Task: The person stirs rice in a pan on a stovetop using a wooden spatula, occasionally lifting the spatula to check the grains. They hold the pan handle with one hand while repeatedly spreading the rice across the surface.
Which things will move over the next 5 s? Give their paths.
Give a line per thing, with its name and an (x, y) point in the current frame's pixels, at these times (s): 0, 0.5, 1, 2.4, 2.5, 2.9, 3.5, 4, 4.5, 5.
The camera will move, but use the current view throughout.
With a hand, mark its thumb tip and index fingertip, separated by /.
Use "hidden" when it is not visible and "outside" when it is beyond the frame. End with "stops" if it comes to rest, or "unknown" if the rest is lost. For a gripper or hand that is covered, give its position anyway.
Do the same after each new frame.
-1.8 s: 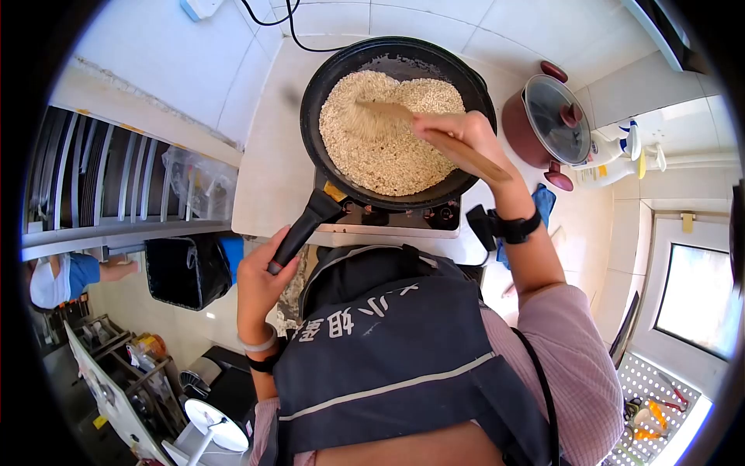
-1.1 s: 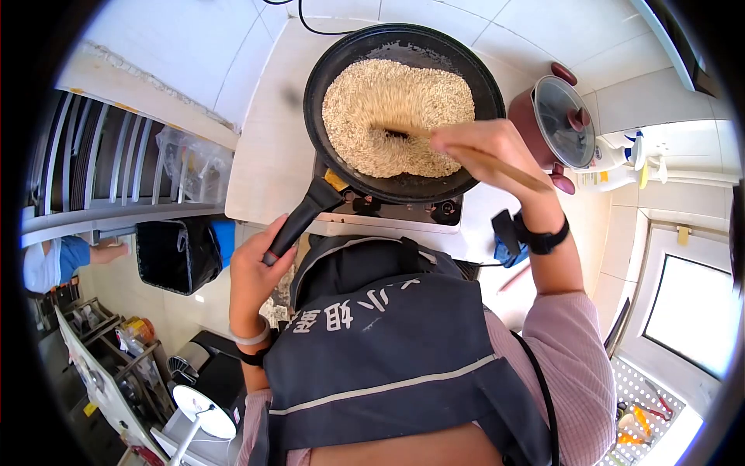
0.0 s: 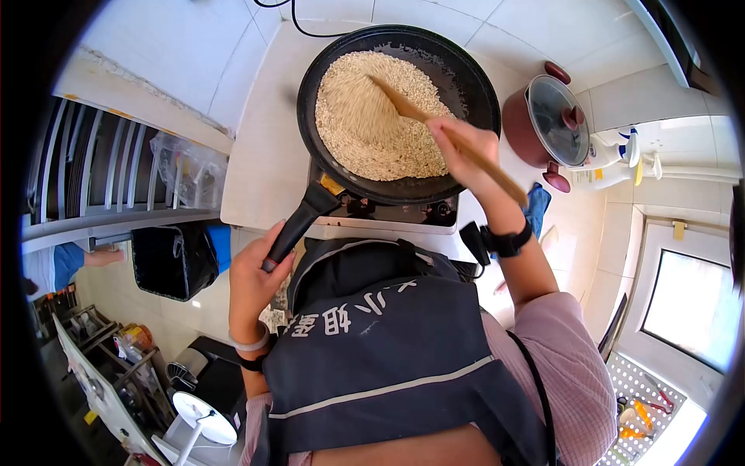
wooden spatula: (446, 133) (447, 134) (437, 189) (543, 136) (536, 133) (468, 92) (451, 189) (491, 114) (444, 128) (503, 198)
right hand: (433, 130)/(430, 122) (443, 134)/(442, 126) (429, 188)/(422, 183) (538, 122)/(537, 120) (532, 116)/(530, 116) (454, 77)/(451, 71) (454, 196)/(446, 184) (481, 105)/(481, 99) (445, 128)/(437, 118) (508, 207)/(501, 200)

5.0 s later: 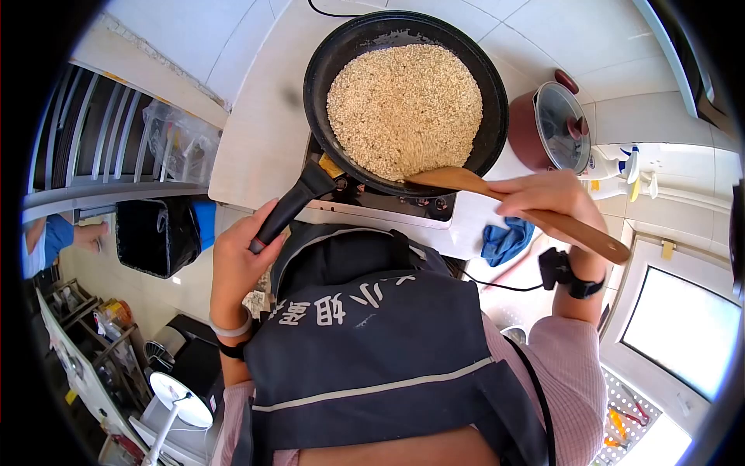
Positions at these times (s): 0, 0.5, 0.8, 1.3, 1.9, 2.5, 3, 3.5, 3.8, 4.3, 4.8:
wooden spatula: (512, 200) (493, 91) (554, 137) (464, 102) (479, 138) (435, 152) (434, 159) (421, 191) (482, 134) (432, 80) (478, 175)
black frying pan with grains: (405, 104) (404, 103) (405, 100) (412, 99) (416, 99) (414, 99) (404, 105) (419, 99) (406, 105) (397, 109) (388, 107)
left hand: (278, 234)/(273, 195) (279, 237)/(273, 197) (279, 237)/(274, 197) (280, 235)/(274, 195) (280, 237)/(273, 199) (282, 255)/(268, 237) (270, 264)/(257, 250) (297, 256)/(280, 233) (295, 256)/(282, 232) (292, 255)/(282, 233) (247, 232)/(267, 216)
right hand: (516, 209)/(509, 202) (482, 82)/(481, 74) (552, 126)/(553, 120) (448, 92)/(445, 83) (472, 137)/(473, 128) (437, 172)/(435, 144) (439, 183)/(436, 156) (415, 199)/(413, 180) (477, 134)/(477, 123) (441, 94)/(438, 86) (491, 185)/(486, 176)

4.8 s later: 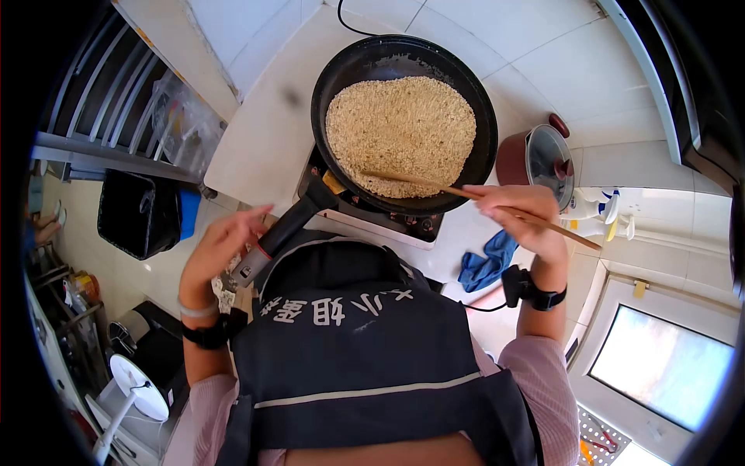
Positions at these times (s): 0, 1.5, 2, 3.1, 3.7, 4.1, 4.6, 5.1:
wooden spatula: (475, 197) (430, 170) (492, 163) (296, 135) (343, 122) (377, 162) (424, 168) (487, 216)
black frying pan with grains: (403, 123) (403, 123) (403, 123) (403, 123) (403, 123) (403, 123) (403, 123) (375, 125)
left hand: (247, 220)/(266, 209) (313, 129)/(322, 126) (293, 130)/(303, 132) (145, 100)/(121, 192) (288, 151)/(260, 168) (369, 215)/(391, 175) (305, 290)/(328, 241) (245, 254)/(247, 216)
right hand: (485, 207)/(482, 199) (425, 168)/(428, 158) (488, 157)/(492, 149) (461, 189)/(466, 183) (481, 186)/(487, 181) (434, 167)/(411, 160) (446, 205)/(440, 170) (548, 251)/(536, 227)

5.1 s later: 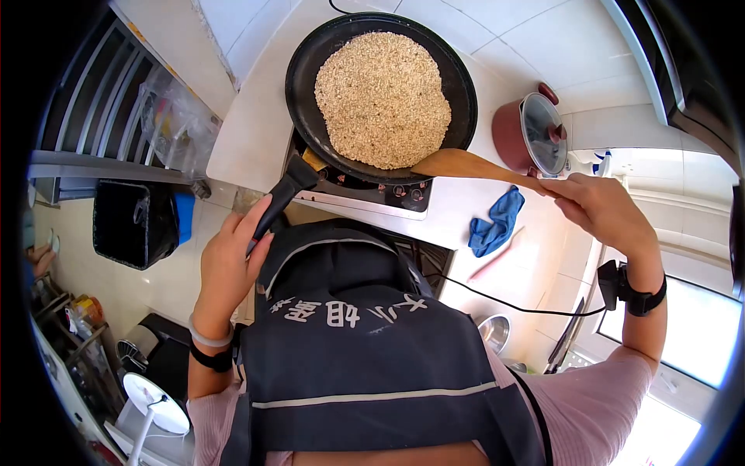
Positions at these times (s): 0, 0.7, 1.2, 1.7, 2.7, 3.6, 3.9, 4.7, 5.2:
wooden spatula: (501, 174) (425, 112) (493, 109) (416, 99) (445, 113) (480, 182) (432, 135) (459, 84) (428, 159)
left hand: (264, 235)/(266, 194) (271, 236)/(271, 199) (271, 238)/(272, 198) (274, 240)/(273, 200) (273, 235)/(273, 197) (273, 235)/(273, 196) (278, 237)/(279, 198) (277, 237)/(279, 197) (251, 221)/(256, 179)
right hand: (560, 201)/(546, 180) (458, 136)/(455, 119) (522, 124)/(517, 130) (462, 131)/(454, 111) (499, 163)/(484, 125) (491, 198)/(488, 184) (439, 151)/(430, 135) (462, 73)/(458, 71) (440, 185)/(441, 170)

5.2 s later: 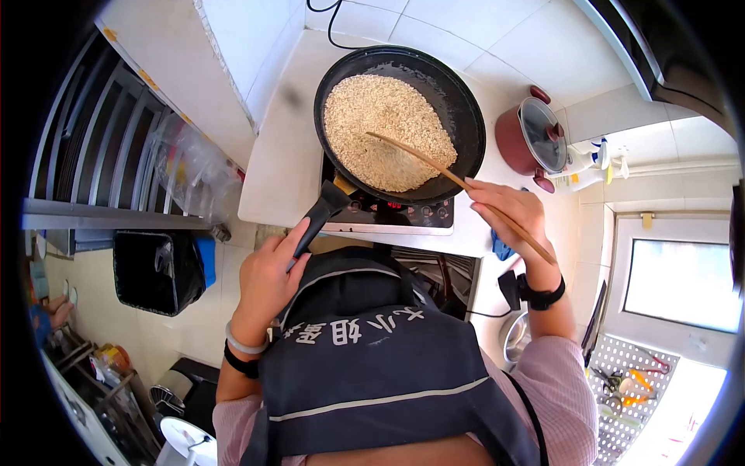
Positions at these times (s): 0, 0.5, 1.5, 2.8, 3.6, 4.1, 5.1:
wooden spatula: (460, 182) (464, 144) (465, 90) (527, 124) (475, 154) (451, 134) (517, 160)
left hand: (303, 256)/(306, 217) (293, 245)/(297, 208) (313, 256)/(306, 219) (321, 260)/(314, 224) (324, 259)/(317, 223) (326, 272)/(320, 239) (321, 267)/(312, 236)
right hand: (472, 203)/(472, 190) (472, 142)/(473, 135) (472, 95)/(468, 86) (538, 113)/(535, 111) (490, 170)/(484, 159) (459, 135)/(456, 128) (537, 168)/(533, 161)

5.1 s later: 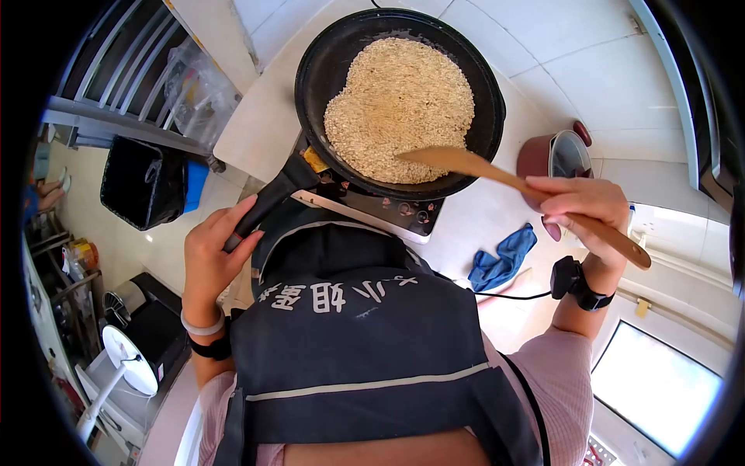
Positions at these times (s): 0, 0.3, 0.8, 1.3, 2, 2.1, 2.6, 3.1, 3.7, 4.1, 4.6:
wooden spatula: (524, 186) (462, 145) (557, 140) (479, 69) (509, 213) (490, 197) (516, 126) (452, 110) (557, 158) (502, 88) (519, 193)
right hand: (546, 207)/(545, 196) (462, 152)/(459, 142) (575, 138)/(574, 133) (485, 57)/(479, 54) (520, 230)/(516, 220) (495, 207)/(489, 197) (517, 131)/(518, 120) (438, 106)/(436, 98) (571, 153)/(570, 148) (509, 74)/(503, 73) (527, 214)/(522, 201)

